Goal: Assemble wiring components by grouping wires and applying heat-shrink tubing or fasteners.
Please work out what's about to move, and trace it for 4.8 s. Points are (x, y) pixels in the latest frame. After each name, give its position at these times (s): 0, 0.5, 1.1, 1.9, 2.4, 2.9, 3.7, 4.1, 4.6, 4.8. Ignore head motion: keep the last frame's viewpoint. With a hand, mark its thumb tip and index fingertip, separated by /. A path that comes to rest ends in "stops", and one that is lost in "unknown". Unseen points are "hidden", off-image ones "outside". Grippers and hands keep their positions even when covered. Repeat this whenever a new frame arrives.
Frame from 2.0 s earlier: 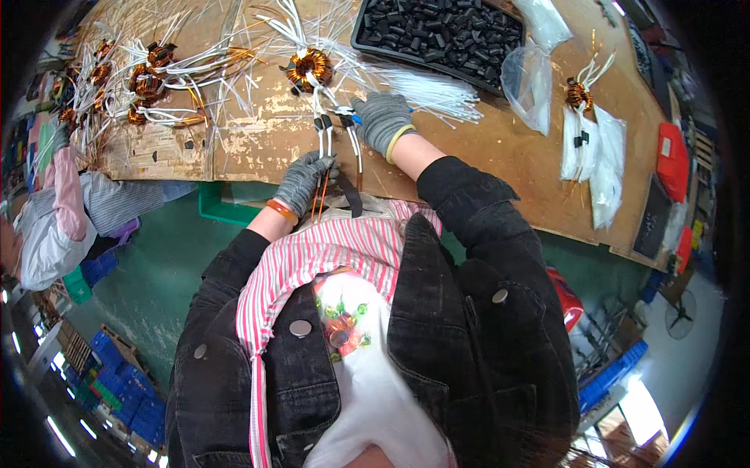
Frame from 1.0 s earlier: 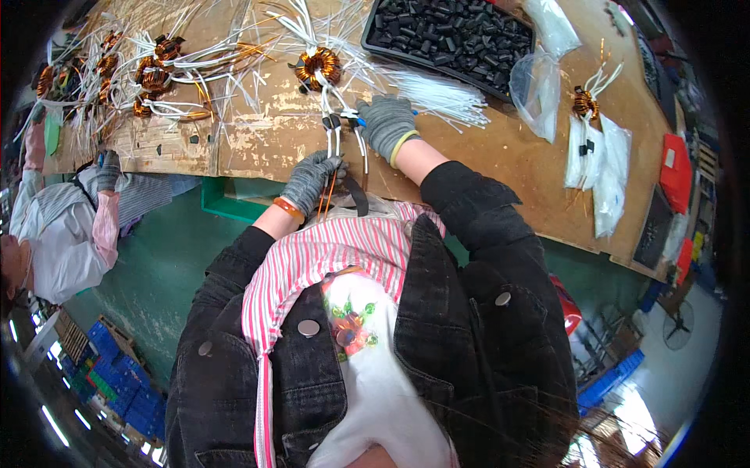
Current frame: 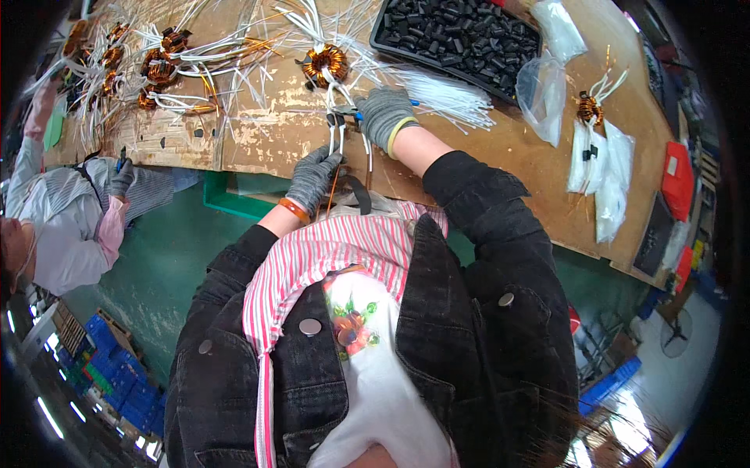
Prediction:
copper toroidal coil with white-sleeved leads: (326, 66) (325, 66) (324, 66) (319, 67) (311, 72) (310, 13) (612, 117) (599, 122) stops
blue-handled cutting pliers: (356, 115) (355, 109) (357, 128) (381, 134) (382, 149) stops
left hand: (338, 157)/(338, 149) (339, 155)/(341, 147) (339, 156)/(342, 148) (312, 145)/(322, 138) (334, 171)/(338, 157) (321, 152)/(328, 146) (352, 164)/(348, 156) (323, 143)/(321, 136) (243, 109)/(243, 105) (230, 101)/(228, 96)
right hand: (368, 114)/(365, 103) (360, 119)/(366, 112) (370, 123)/(364, 115) (383, 141)/(393, 134) (312, 107)/(333, 99) (320, 73)/(307, 68) (595, 135)/(596, 134) (551, 101)/(556, 94) (478, 119)/(477, 113) (451, 121)/(457, 118)

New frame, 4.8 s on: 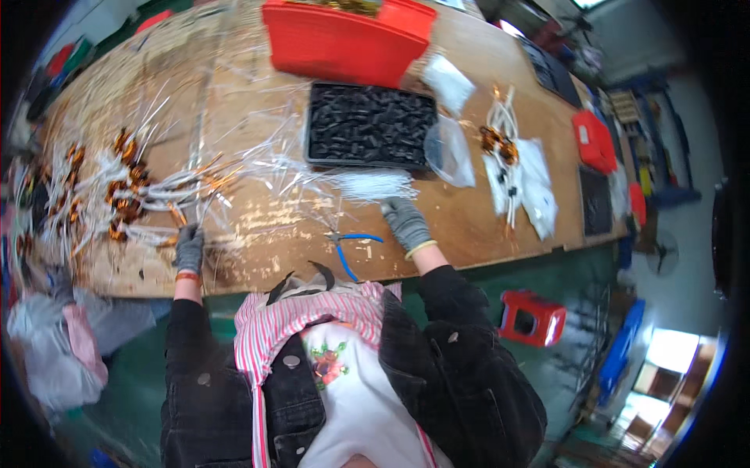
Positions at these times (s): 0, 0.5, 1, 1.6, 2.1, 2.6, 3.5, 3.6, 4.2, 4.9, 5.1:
copper toroidal coil with white-sleeved leads: (136, 177) (136, 177) (128, 165) (202, 192) (204, 201) (209, 205) (209, 201) (198, 204) (216, 202) (240, 199) (246, 200)
left hand: (199, 228)/(195, 223) (161, 183)/(167, 186) (141, 170)/(147, 172) (222, 213)/(229, 215) (220, 226)/(214, 213) (231, 226)/(224, 211) (227, 223)/(231, 224) (226, 223)/(227, 221) (228, 224)/(221, 209) (226, 233)/(214, 217) (230, 254)/(218, 240)
right hand: (387, 207)/(391, 202) (402, 243)/(407, 242) (375, 245)/(381, 243) (258, 258)/(258, 224) (267, 221)/(264, 228) (274, 224)/(274, 229) (291, 254)/(285, 239) (285, 251)/(279, 236) (260, 236)/(264, 238) (507, 197)/(509, 196) (511, 202)/(513, 205)

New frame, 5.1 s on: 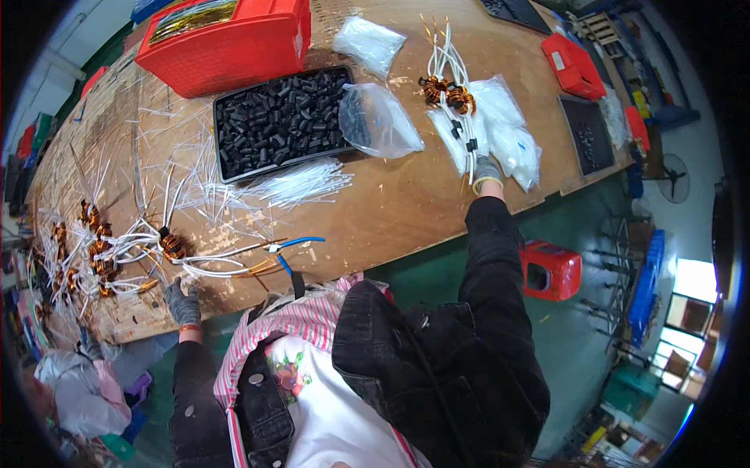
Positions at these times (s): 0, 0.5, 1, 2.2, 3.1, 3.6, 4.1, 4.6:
copper toroidal coil with white-sleeved leads: (172, 245) (172, 245) (172, 245) (156, 248) (155, 321) (148, 307) (189, 282) (172, 283)
left hand: (193, 287)/(179, 278) (208, 290)/(200, 282) (225, 284)/(218, 279) (182, 253)/(173, 245) (186, 315)/(169, 299) (160, 293)/(158, 287) (207, 272)/(206, 259) (217, 254)/(218, 249)
right hand: (478, 153)/(483, 156) (467, 147)/(469, 151) (490, 151)/(483, 150) (362, 236)/(364, 235) (199, 277)/(198, 274) (258, 259)/(250, 258) (283, 256)/(280, 257) (306, 246)/(294, 251)

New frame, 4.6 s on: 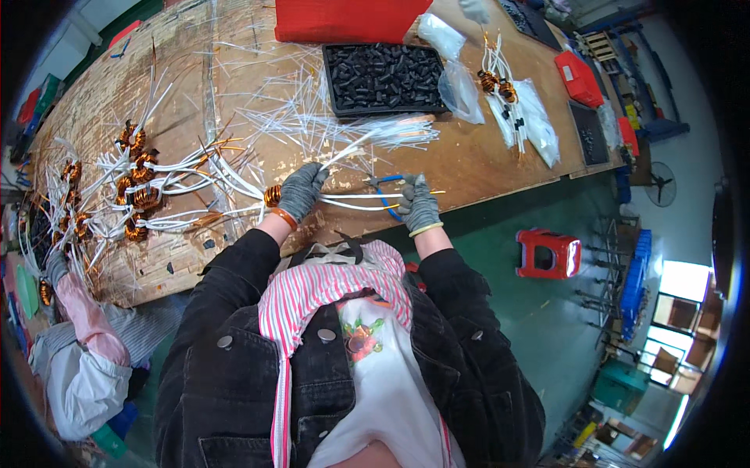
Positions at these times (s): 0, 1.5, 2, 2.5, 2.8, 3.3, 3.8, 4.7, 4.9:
copper toroidal coil with white-sleeved leads: (274, 197) (293, 200) stops
handful of black tubing pieces: hidden hidden hidden hidden (404, 66) (427, 98) (438, 145) (430, 139) (421, 144)
left hand: (327, 174)/(323, 173) (336, 173)/(333, 169) (344, 179)/(341, 175) (345, 179)/(341, 177) (347, 179)/(344, 176) (343, 177)/(340, 175) stops
right hand: (423, 172)/(408, 178) (463, 109)/(455, 116) (389, 85)/(390, 62) (387, 77)/(386, 67) (406, 56)/(403, 54) (431, 89)/(425, 82) (443, 135)/(439, 140) (439, 129)/(433, 133) (426, 136)/(421, 144)

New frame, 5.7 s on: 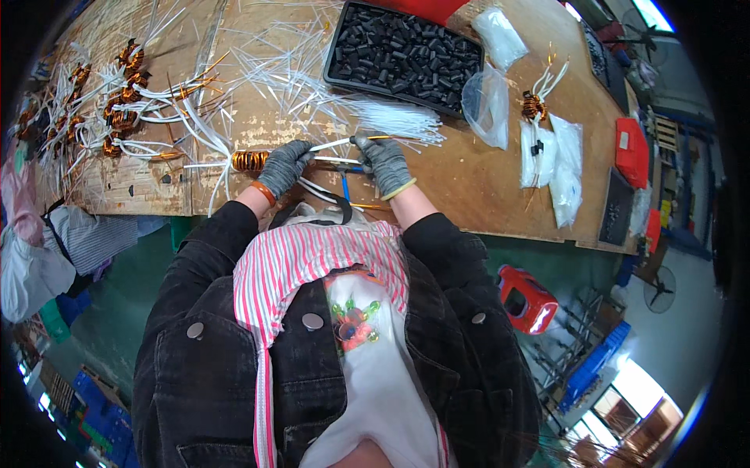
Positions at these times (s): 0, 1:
right hand: (360, 140)/(356, 141) (366, 169)/(364, 173)

